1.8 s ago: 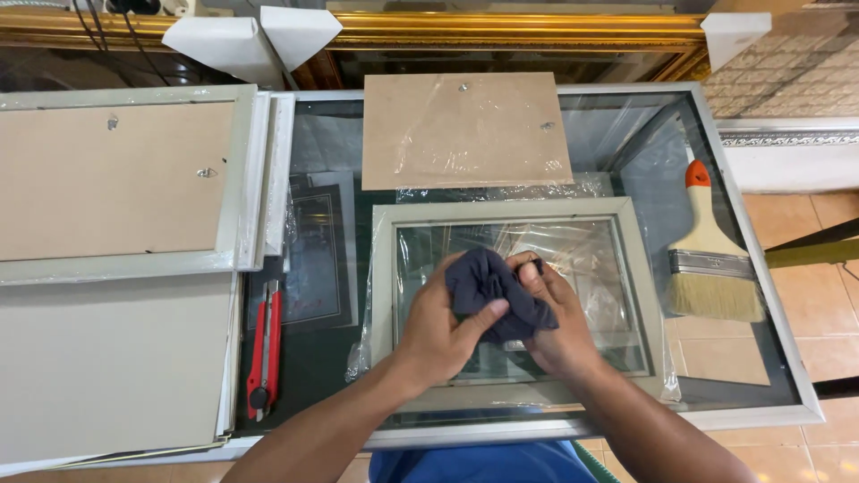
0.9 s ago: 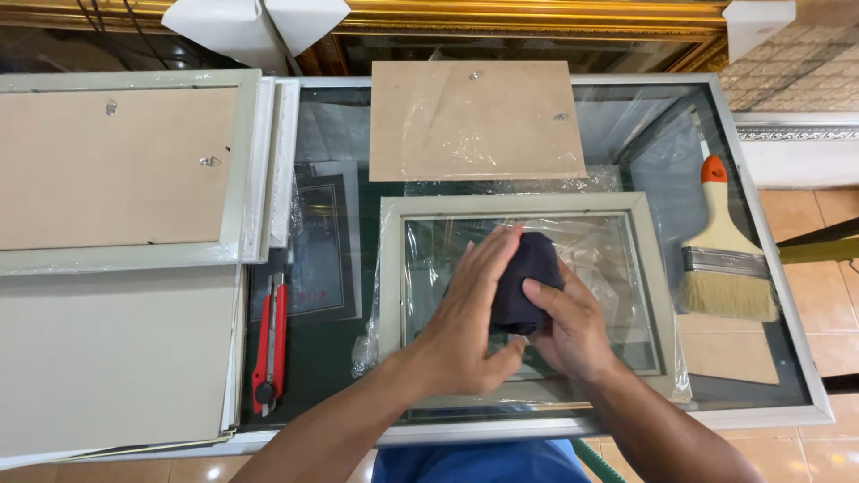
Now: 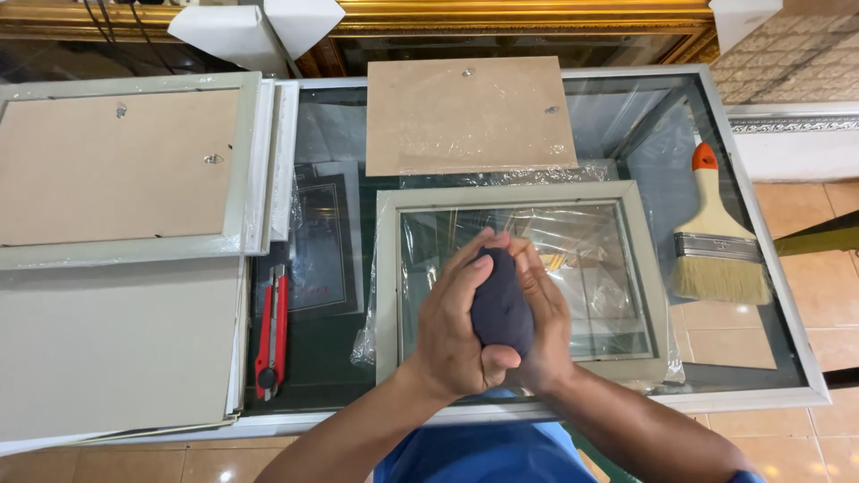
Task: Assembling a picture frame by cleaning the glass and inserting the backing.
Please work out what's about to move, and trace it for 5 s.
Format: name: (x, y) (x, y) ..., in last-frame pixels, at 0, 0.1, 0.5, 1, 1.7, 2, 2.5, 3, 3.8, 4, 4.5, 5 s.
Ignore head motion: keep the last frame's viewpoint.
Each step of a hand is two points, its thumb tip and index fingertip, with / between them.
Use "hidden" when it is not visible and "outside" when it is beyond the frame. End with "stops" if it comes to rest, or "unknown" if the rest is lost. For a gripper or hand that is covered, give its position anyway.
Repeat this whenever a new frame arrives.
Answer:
dark navy cleaning cloth: (501, 303) (503, 299) (502, 272) (394, 225) (600, 212) (454, 240) (588, 227) (431, 275) (488, 286) (438, 293) (614, 283) (459, 324)
left hand: (525, 364)/(493, 251) (517, 356)/(486, 253) (511, 278)/(502, 216) (399, 221)/(378, 194) (623, 220)/(603, 213) (466, 244)/(446, 237) (615, 243)/(594, 231) (438, 269)/(415, 263) (498, 287)/(477, 277) (449, 288)/(425, 278) (628, 289)/(608, 271) (435, 331)/(471, 323)
right hand: (517, 259)/(492, 253) (528, 253)/(521, 254) (520, 230)/(489, 251) (607, 190)/(617, 181) (622, 189)/(614, 170) (614, 196)/(607, 180) stops

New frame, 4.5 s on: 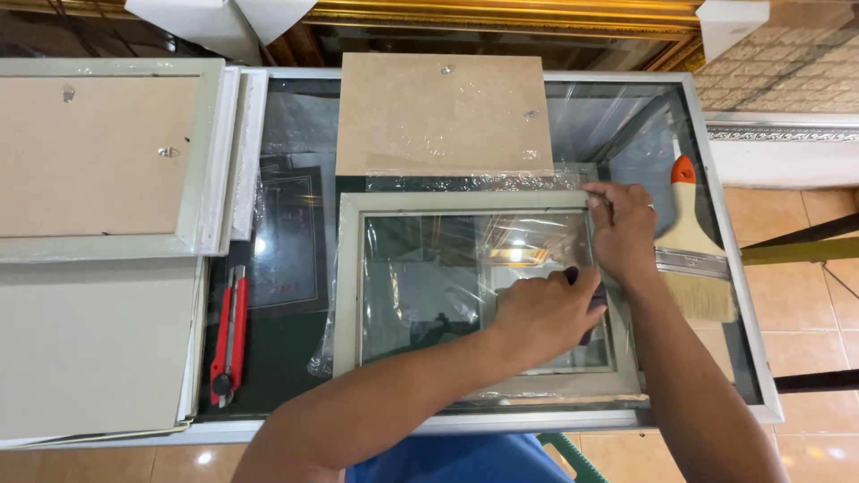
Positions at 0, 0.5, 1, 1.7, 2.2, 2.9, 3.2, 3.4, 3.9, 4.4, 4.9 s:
dark navy cleaning cloth: (582, 298) (422, 337) (611, 341) (500, 345) (511, 316) (586, 270) (429, 261) (400, 262) (552, 250) (453, 239) (593, 227)
left hand: (596, 305)/(578, 285) (396, 344)/(434, 335) (603, 338)/(596, 352) (480, 355)/(516, 343) (513, 334)/(505, 306) (589, 291)/(578, 262) (437, 274)/(419, 257) (402, 266)/(379, 252) (554, 270)/(542, 249) (457, 246)/(442, 222) (586, 234)/(577, 217)
right hand: (594, 203)/(583, 191) (595, 203)/(583, 191) (592, 199)/(580, 187) (577, 213)/(588, 190) (577, 212)/(587, 191) (572, 213)/(585, 187) (570, 212)/(583, 190) (571, 212)/(585, 191) (570, 213)/(583, 190) (608, 189)/(585, 183) (612, 185)/(587, 183)

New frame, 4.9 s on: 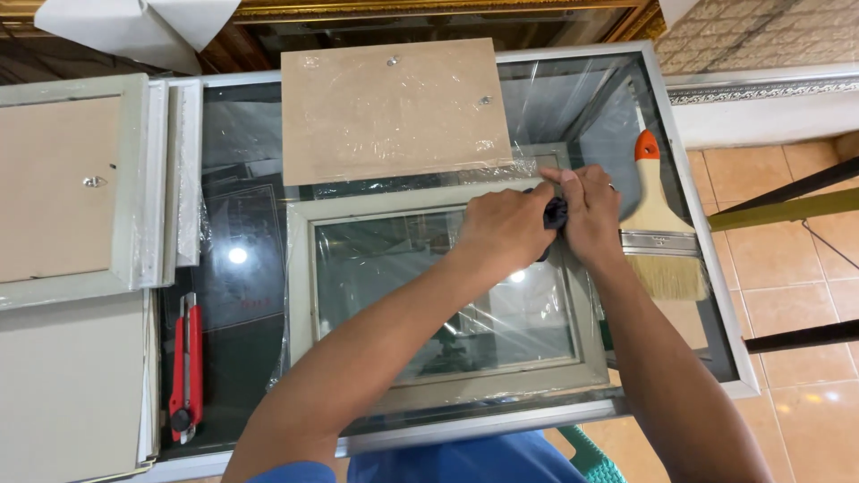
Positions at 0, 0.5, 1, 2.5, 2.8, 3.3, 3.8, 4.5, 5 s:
dark navy cleaning cloth: (552, 219) (549, 237) (571, 356) (307, 249) (326, 324) (465, 277) (435, 302) (336, 269) (338, 388)
left hand: (544, 227)/(535, 210) (545, 248)/(535, 216) (561, 362)/(566, 337) (290, 218)/(285, 213) (294, 219)/(288, 213) (292, 220)/(287, 211) (302, 220)/(290, 215) (301, 217)/(295, 213) (299, 216)/(297, 213)
right hand: (568, 173)/(545, 173) (536, 203)/(535, 178) (534, 197)/(539, 176) (313, 270)/(310, 239) (342, 349)/(332, 318) (460, 303)/(478, 258) (448, 327)/(436, 290) (346, 286)/(334, 254) (369, 406)/(337, 383)

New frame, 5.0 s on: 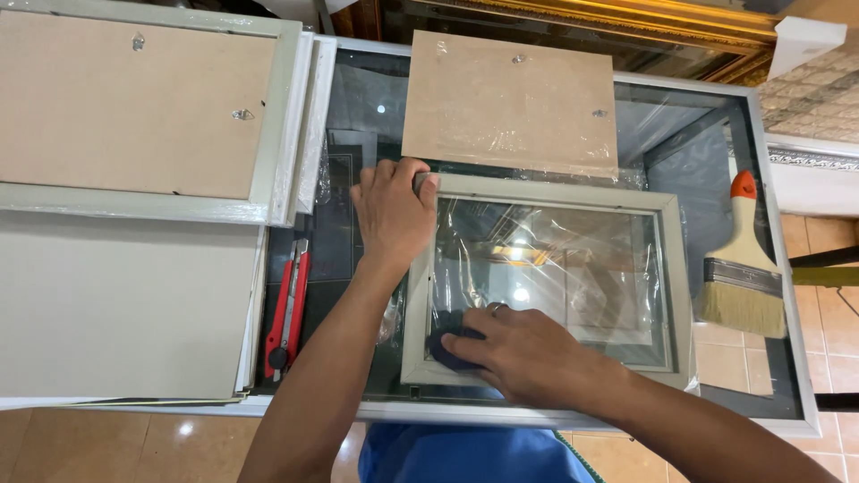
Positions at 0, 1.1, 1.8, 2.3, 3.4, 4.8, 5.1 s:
dark navy cleaning cloth: (454, 346) (499, 229) (637, 227) (528, 238) (614, 231) (579, 246) (444, 245)
right hand: (484, 368)/(453, 342) (494, 241)/(500, 210) (629, 232)/(649, 212) (519, 253)/(539, 214) (603, 242)/(632, 215) (572, 261)/(593, 230) (441, 264)/(451, 227)

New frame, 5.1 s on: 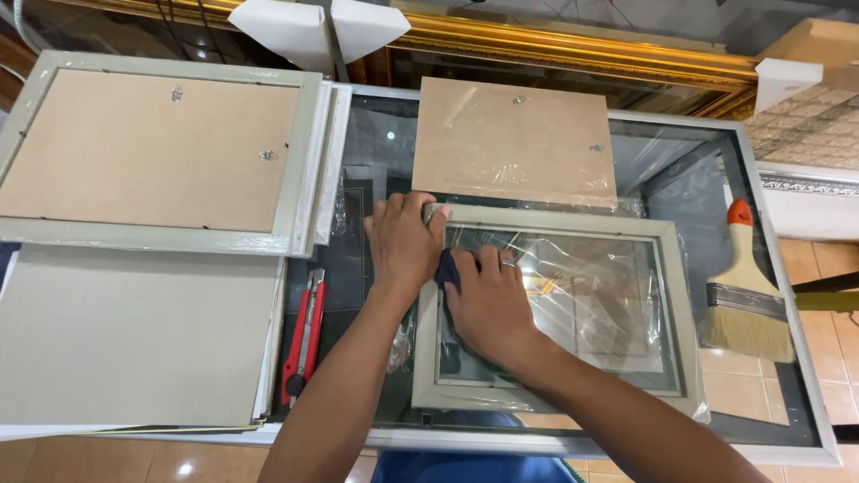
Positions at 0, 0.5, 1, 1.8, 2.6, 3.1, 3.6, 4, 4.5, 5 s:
dark navy cleaning cloth: (450, 271) (628, 291) (456, 269) (465, 291) (545, 290) (505, 259) (520, 262) (544, 268) (459, 261) (629, 270)
right hand: (447, 289)/(457, 253) (619, 305)/(641, 275) (458, 282)/(454, 251) (464, 306)/(468, 270) (542, 305)/(551, 276) (506, 270)/(515, 243) (518, 275)/(529, 251) (542, 281)/(555, 255) (455, 278)/(468, 250) (622, 285)/(646, 262)

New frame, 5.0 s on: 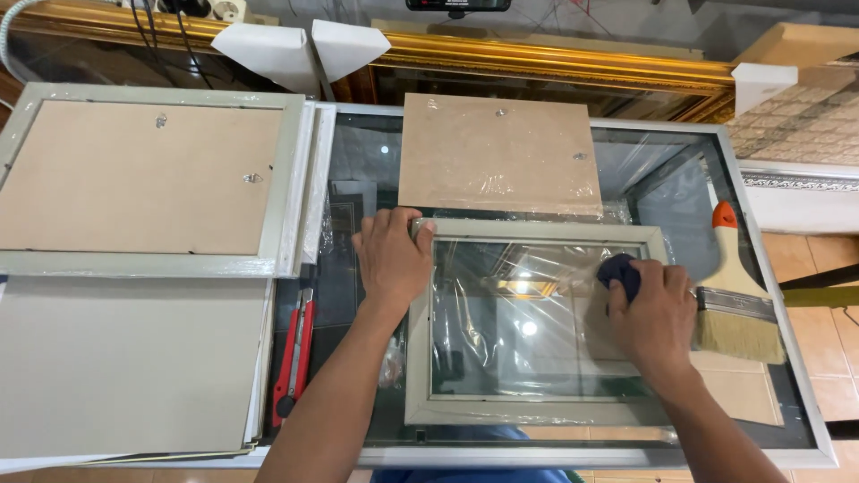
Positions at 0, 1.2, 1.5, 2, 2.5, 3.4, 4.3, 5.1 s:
dark navy cleaning cloth: (619, 275) (628, 373) (528, 361) (569, 378) (464, 357) (449, 347) (438, 285) (545, 336)
left hand: (429, 225)/(418, 220) (442, 229)/(421, 219) (435, 226)/(416, 217) (437, 227)/(418, 219) (434, 226)/(416, 221) (435, 225)/(417, 219) (431, 226)/(412, 218) (545, 346)/(543, 291)
right hand: (612, 290)/(634, 267) (656, 401)/(619, 383) (546, 381)/(525, 352) (592, 395)/(564, 375) (453, 380)/(456, 348) (433, 357)/(449, 333) (438, 296)/(448, 267) (534, 310)/(530, 293)

